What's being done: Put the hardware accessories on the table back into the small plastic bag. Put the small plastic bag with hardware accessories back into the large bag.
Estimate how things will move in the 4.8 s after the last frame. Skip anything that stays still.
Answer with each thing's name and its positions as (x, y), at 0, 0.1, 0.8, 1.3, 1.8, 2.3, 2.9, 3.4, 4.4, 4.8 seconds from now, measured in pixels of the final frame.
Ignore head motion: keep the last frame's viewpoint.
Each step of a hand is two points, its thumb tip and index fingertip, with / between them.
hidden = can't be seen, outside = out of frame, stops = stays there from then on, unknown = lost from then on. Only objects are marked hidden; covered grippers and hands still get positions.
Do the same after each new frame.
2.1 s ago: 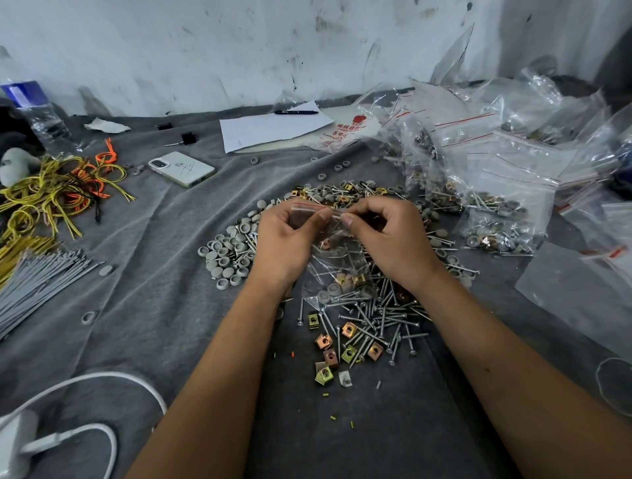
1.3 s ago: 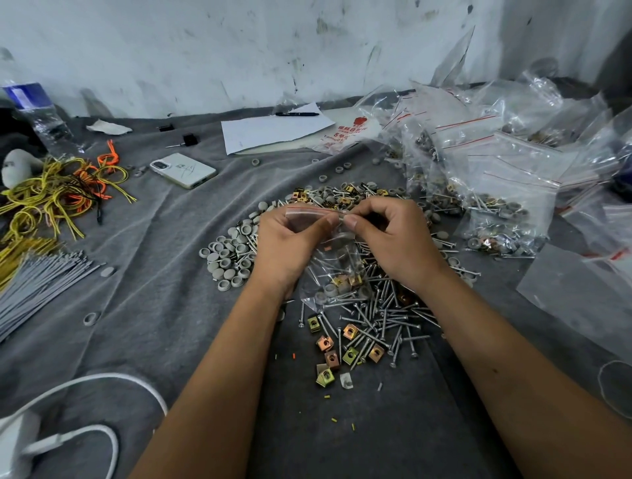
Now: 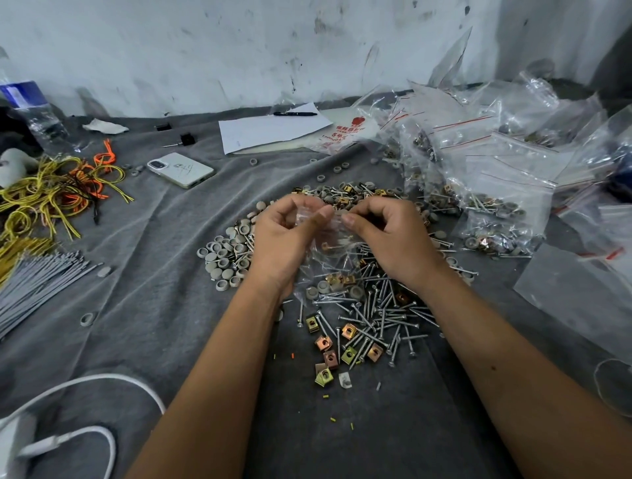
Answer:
small clear zip bag with screws, caps and yellow clips: (330, 257) (330, 257) (327, 257) (329, 259) (326, 256) (328, 223) (508, 197) stops
small clear zip bag: hidden hidden hidden hidden hidden hidden hidden hidden (562, 243) (539, 210)
left hand: (328, 213)/(323, 210) (330, 215)/(324, 211) (317, 208)/(301, 204) (331, 227)/(324, 214) (304, 215)/(302, 207) (287, 191)/(286, 182) (522, 214)/(529, 179) (622, 258)/outside (516, 220)/(521, 223) (483, 183)/(487, 187)
right hand: (343, 217)/(341, 219) (340, 219)/(339, 221) (342, 220)/(340, 221) (341, 225)/(338, 222) (353, 215)/(350, 220) (343, 217)/(338, 222) (531, 179)/(547, 173) (619, 292)/outside (612, 220)/(601, 233) (602, 176)/outside

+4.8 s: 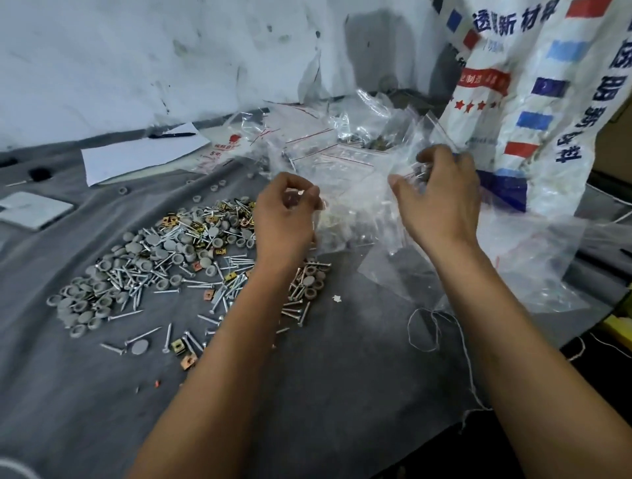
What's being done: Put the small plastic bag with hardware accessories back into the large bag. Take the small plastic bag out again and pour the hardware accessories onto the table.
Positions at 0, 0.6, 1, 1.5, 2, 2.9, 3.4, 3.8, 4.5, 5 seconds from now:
small clear zip bag: (355, 205) (151, 264) (166, 246) (152, 243) (165, 241) (156, 239) (162, 237) outside (146, 294) (172, 275)
long silver screw: (113, 349) (113, 349) (113, 349) (113, 349) (113, 349) (113, 349) (113, 349) (73, 358) (151, 279) hidden
left hand: (311, 189)/(312, 193) (82, 247)/(72, 262) (178, 234)/(162, 251) (159, 252)/(171, 257) (168, 259)/(182, 260) (176, 269)/(182, 266) (158, 255)/(155, 255) outside (141, 275)/(145, 280) (160, 272)/(165, 276)
right hand: (389, 174)/(415, 162) (199, 249)/(193, 263) (180, 255)/(192, 262) (187, 253)/(180, 258) (190, 252)/(199, 255) (187, 257)/(189, 256) (192, 240)/(205, 238) (108, 354)/(128, 326) (181, 271)/(187, 269) (181, 272)/(173, 264)

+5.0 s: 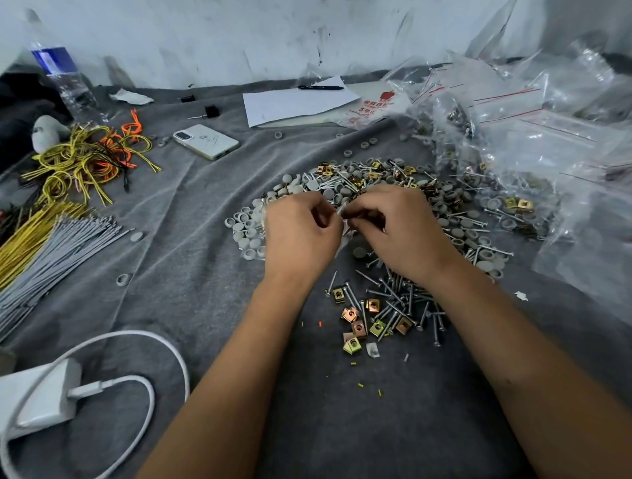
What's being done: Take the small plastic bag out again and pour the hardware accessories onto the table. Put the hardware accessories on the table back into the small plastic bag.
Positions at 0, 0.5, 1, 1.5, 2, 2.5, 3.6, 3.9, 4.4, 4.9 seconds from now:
small clear zip bag: (341, 223) (327, 214) (326, 207) (342, 214) (331, 206) (350, 217) (326, 207) stops
long silver screw: (332, 282) (332, 282) (325, 255) hidden hidden hidden hidden hidden hidden hidden
left hand: (330, 217)/(334, 223) (312, 203)/(320, 198) (312, 200)/(319, 197) (330, 203)/(336, 201) (314, 196)/(320, 193) (339, 205)/(345, 204) (308, 193)/(315, 191) (311, 193)/(318, 192) (313, 194)/(320, 192) (316, 196)/(322, 193)
right hand: (350, 222)/(344, 212) (340, 220)/(334, 208) (335, 251)/(339, 250) (351, 213)/(346, 199) (352, 276)/(365, 274) (359, 218)/(349, 208) (343, 290)/(351, 283) (346, 297)/(343, 281) (344, 292)/(342, 290) (341, 296)/(340, 278)

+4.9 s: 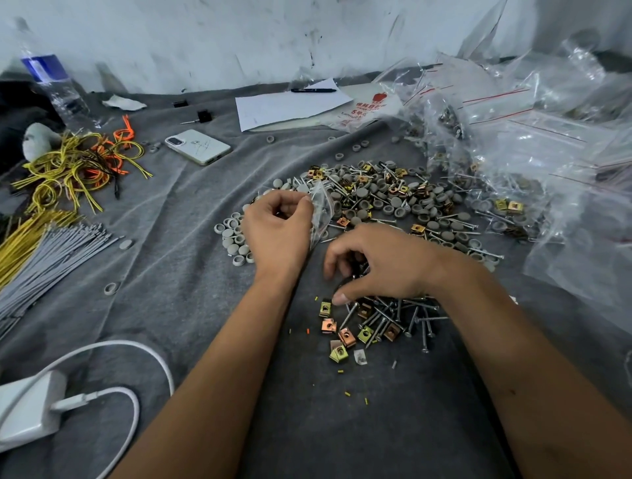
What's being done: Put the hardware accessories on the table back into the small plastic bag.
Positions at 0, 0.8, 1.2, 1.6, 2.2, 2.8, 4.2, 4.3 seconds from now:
small clear zip bag: (319, 210) (320, 211) (321, 211) (329, 213) (331, 219) (317, 213) (327, 217) (320, 211)
long silver screw: (340, 303) (346, 290) (330, 282) hidden hidden hidden hidden hidden
left hand: (305, 200)/(310, 198) (306, 200)/(311, 199) (307, 200)/(312, 200) (315, 202)/(319, 201) (329, 204)/(331, 204) (307, 196)/(313, 194) (319, 198)/(322, 197) (306, 193)/(311, 192)
right hand: (329, 301)/(328, 283) (337, 291)/(350, 281) (320, 283)/(338, 279) (354, 211)/(351, 209) (343, 221)/(332, 210) (354, 282)/(356, 276) (345, 217)/(339, 204) (340, 223)/(346, 214)

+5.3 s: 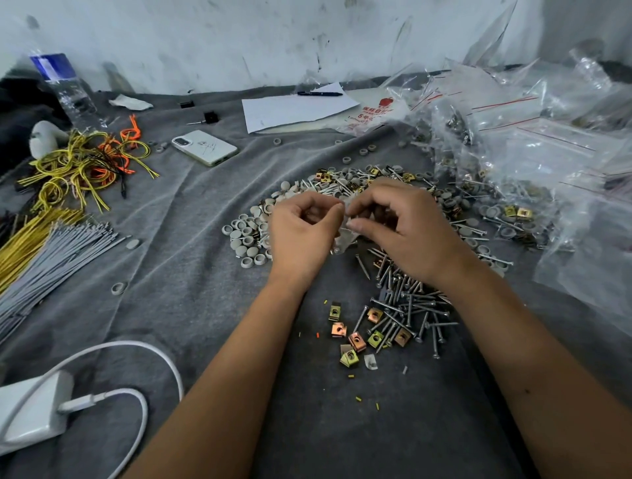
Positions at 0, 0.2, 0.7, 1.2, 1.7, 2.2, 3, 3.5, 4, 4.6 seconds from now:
small clear zip bag: (345, 229) (345, 227) (300, 201) (342, 217) (340, 215) (344, 219) (340, 214) (337, 211) (344, 217) (337, 208)
left hand: (336, 211)/(341, 209) (339, 209)/(343, 209) (279, 187)/(285, 186) (332, 204)/(335, 204) (327, 201)/(332, 200) (333, 206)/(335, 207) (329, 201)/(332, 201) (325, 199)/(328, 198) (335, 204)/(338, 204) (324, 195)/(328, 193)
right hand: (350, 225)/(352, 215) (358, 225)/(356, 207) (336, 240)/(332, 223) (355, 213)/(362, 201) (367, 204)/(365, 194) (365, 229)/(366, 217) (373, 206)/(372, 196) (363, 231)/(364, 217) (354, 222)/(355, 210) (371, 224)/(378, 208)

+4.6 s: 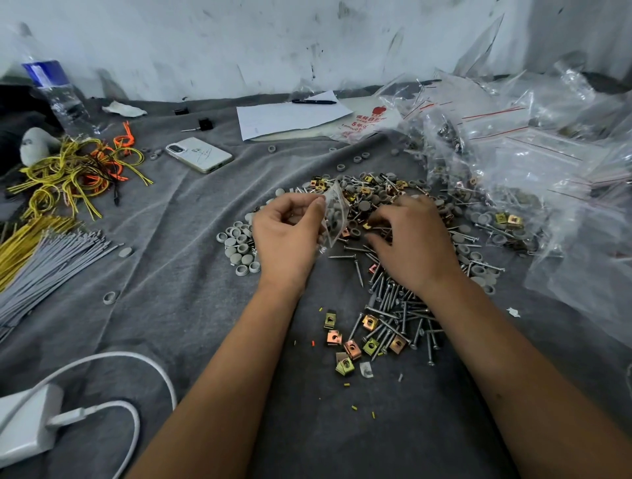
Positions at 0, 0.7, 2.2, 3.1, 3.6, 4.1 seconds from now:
small clear zip bag: (332, 215) (341, 230) (337, 217) (336, 220) (329, 214) (342, 227)
left hand: (318, 203)/(323, 201) (333, 213)/(336, 213) (322, 205)/(327, 204) (321, 207)/(325, 205) (312, 203)/(318, 202) (331, 212)/(335, 211)
right hand: (365, 232)/(372, 215) (352, 232)/(352, 222) (406, 201)/(409, 204) (369, 223)/(369, 201) (366, 212)/(371, 208) (354, 228)/(352, 214)

